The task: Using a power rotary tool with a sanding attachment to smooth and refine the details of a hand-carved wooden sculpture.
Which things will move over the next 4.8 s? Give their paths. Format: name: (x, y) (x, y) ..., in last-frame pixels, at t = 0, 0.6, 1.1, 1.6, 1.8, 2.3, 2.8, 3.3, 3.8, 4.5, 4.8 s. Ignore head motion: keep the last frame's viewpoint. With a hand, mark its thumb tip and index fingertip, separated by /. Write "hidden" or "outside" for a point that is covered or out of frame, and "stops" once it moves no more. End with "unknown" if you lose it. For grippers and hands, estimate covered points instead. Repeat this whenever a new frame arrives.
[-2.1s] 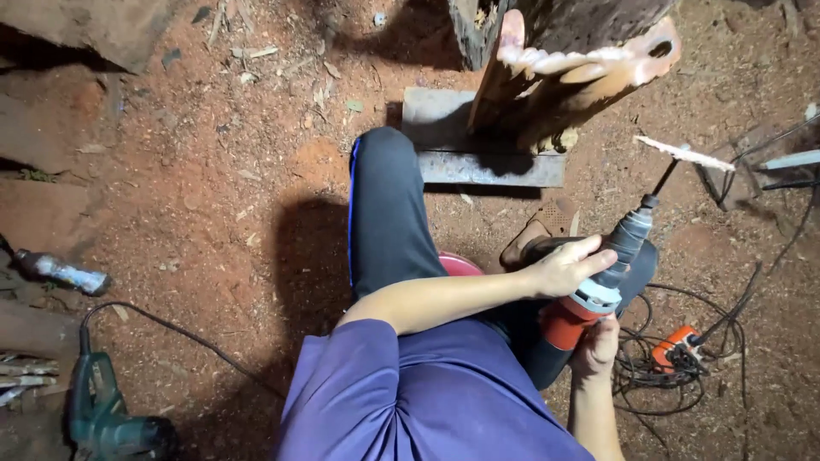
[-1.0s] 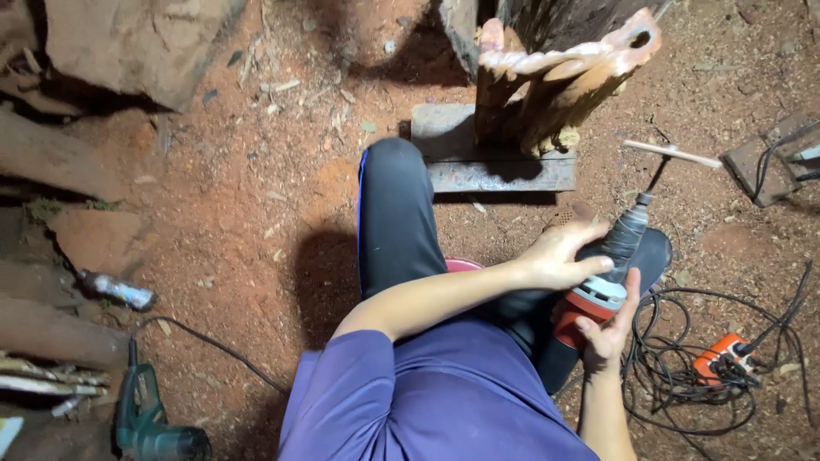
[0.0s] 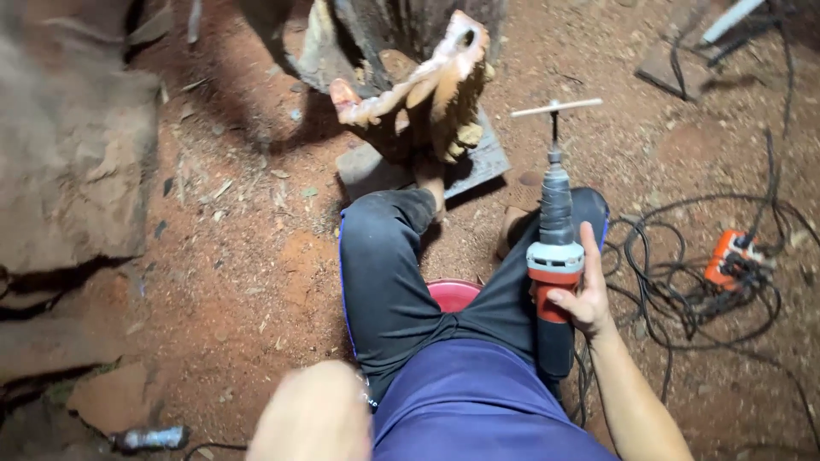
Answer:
red and black rotary tool with sanding disc: (555, 260) (446, 234) (452, 221) (469, 209) (466, 212) (457, 220) (423, 215) (398, 221) (393, 226) (370, 220) (382, 232)
left hand: (359, 336)/(358, 305) (426, 177)/(431, 188) (414, 169)/(426, 179) (424, 157)/(436, 164) (421, 165)/(432, 168) (410, 174)/(423, 176) (382, 163)/(396, 176) (367, 165)/(380, 156) (374, 167)/(382, 180) (347, 161)/(366, 155) (361, 170)/(377, 177)
right hand: (553, 293)/(589, 225) (450, 260)/(458, 196) (462, 247)/(451, 181) (479, 236)/(461, 169) (477, 239)/(456, 172) (469, 246)/(448, 181) (439, 242)/(430, 176) (398, 245)/(401, 186) (389, 250)/(401, 191) (368, 245)/(378, 188) (379, 256)/(391, 197)

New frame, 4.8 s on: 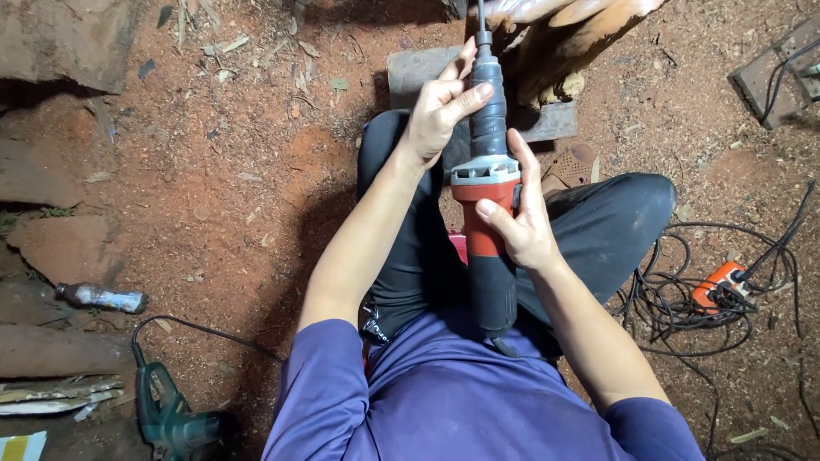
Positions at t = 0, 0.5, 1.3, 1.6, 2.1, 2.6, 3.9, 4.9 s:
red and black rotary tool with sanding disc: (486, 173) (487, 171) (491, 172) (501, 170) (486, 163) (488, 151) (650, 195) (603, 184)
left hand: (489, 87)/(494, 101) (483, 88)/(491, 99) (485, 90)/(488, 102) (498, 89)/(493, 109) (479, 85)/(484, 99) (486, 72)/(494, 89) (640, 122)/(626, 141) (580, 123)/(578, 146)
right hand: (484, 203)/(515, 136) (487, 200)/(516, 130) (485, 201)/(517, 125) (495, 199)/(529, 125) (479, 194)/(508, 116) (476, 184)/(510, 104) (631, 230)/(674, 136) (588, 222)/(604, 142)

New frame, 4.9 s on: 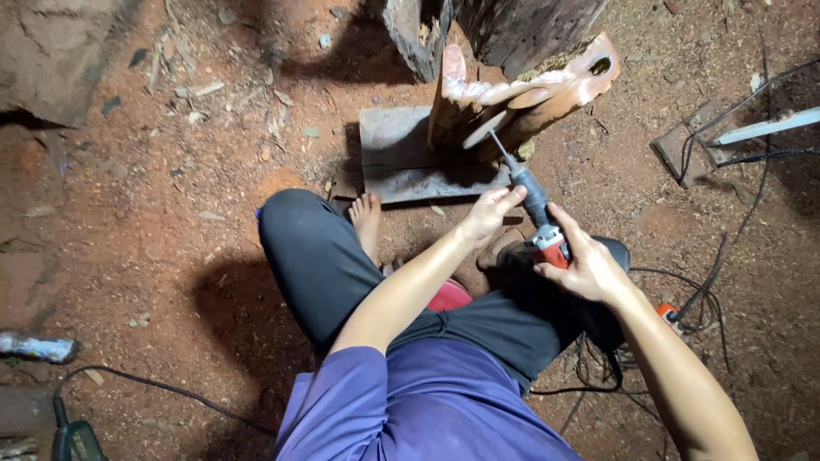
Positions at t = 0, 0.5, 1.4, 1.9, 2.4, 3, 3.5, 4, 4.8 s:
red and black rotary tool with sanding disc: (548, 238) (609, 309) (610, 297) (596, 297) (582, 291) (542, 253) (500, 235) (523, 244) (497, 258)
carved wooden sculpture: (519, 105) (519, 105) (461, 50) (448, 35) (441, 31) (439, 42) stops
left hand: (528, 184)/(527, 203) (463, 138)/(413, 75) (437, 76)/(412, 71) (427, 60)/(405, 52) (420, 46)/(369, 52) (473, 165)/(478, 168) (507, 170)/(516, 187) (550, 180)/(547, 200) (515, 194)/(523, 214)
right hand: (537, 272)/(548, 202) (591, 341)/(637, 279) (594, 322)/(641, 273) (581, 324)/(626, 274) (569, 315)/(611, 266) (530, 280)/(579, 224) (382, 273)/(383, 255) (373, 378)/(388, 374) (468, 379)/(467, 411)

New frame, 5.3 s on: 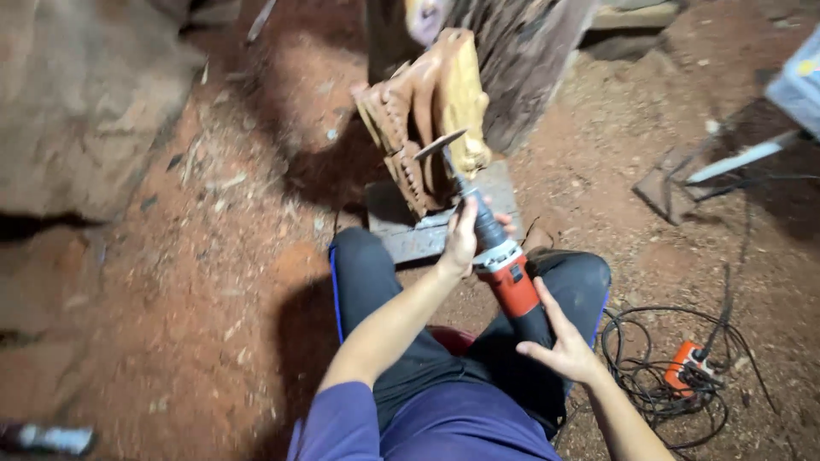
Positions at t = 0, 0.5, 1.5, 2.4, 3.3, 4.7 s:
red and black rotary tool with sanding disc: (498, 257) (519, 185) (522, 208) (533, 166) stops
left hand: (470, 200)/(489, 204) (476, 150)/(488, 151) (476, 175)/(493, 180) (480, 134)/(496, 125) (483, 128)/(500, 121) (481, 133)/(501, 134)
right hand: (520, 347)/(539, 283) (571, 265)/(561, 201) (585, 279)/(568, 216) (607, 239)/(585, 177) stops

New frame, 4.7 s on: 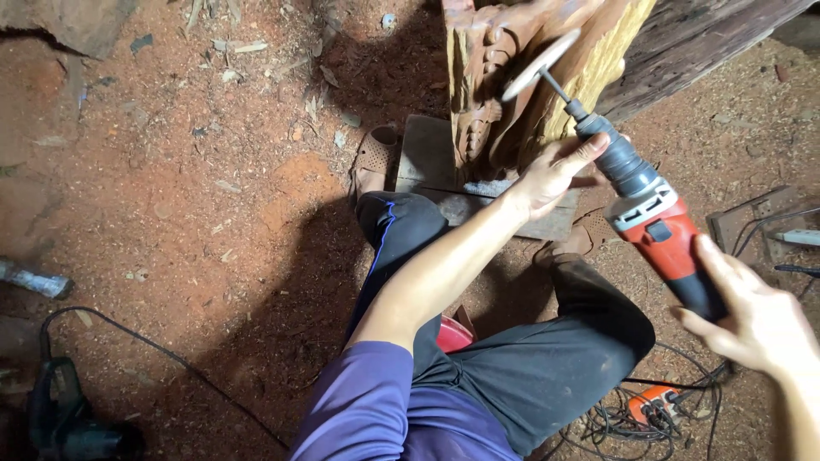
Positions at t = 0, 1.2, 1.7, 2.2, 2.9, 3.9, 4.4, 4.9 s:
red and black rotary tool with sanding disc: (643, 207) (562, 208) (562, 211) (563, 212) (601, 194) (556, 213) stops
left hand: (599, 144)/(621, 145) (586, 140)/(572, 120) (587, 139)/(573, 121) (582, 146)/(573, 129) (621, 122)/(604, 108) (575, 146)/(563, 129) (569, 146)/(557, 146) (569, 156)/(560, 157)
right hand: (679, 322)/(699, 240) (536, 292)/(591, 240) (537, 293)/(592, 239) (542, 293)/(594, 243) (584, 280)/(633, 217) (537, 295)/(585, 237) (535, 297)/(580, 239) (539, 303)/(581, 241)

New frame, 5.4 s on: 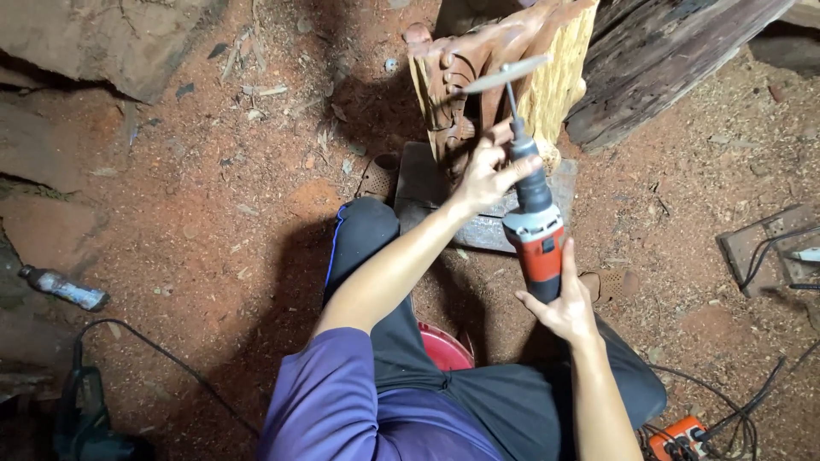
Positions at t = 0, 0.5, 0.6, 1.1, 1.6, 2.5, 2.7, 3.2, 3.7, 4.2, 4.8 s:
red and black rotary tool with sanding disc: (533, 224) (513, 216) (514, 217) (516, 216) (537, 241) (543, 211) (555, 197) (561, 181) stops
left hand: (537, 163)/(529, 161) (520, 154)/(510, 152) (522, 155)/(513, 152) (519, 155)/(513, 154) (538, 183)/(531, 183) (534, 156)/(522, 161) (542, 148)/(532, 156) (547, 140)/(538, 145) stops
right hand: (521, 299)/(569, 241) (502, 291)/(544, 231) (505, 291)/(546, 232) (507, 292)/(544, 234) (540, 307)/(569, 247) (549, 280)/(577, 212) (562, 257)/(584, 195) (570, 227)/(587, 179) stops

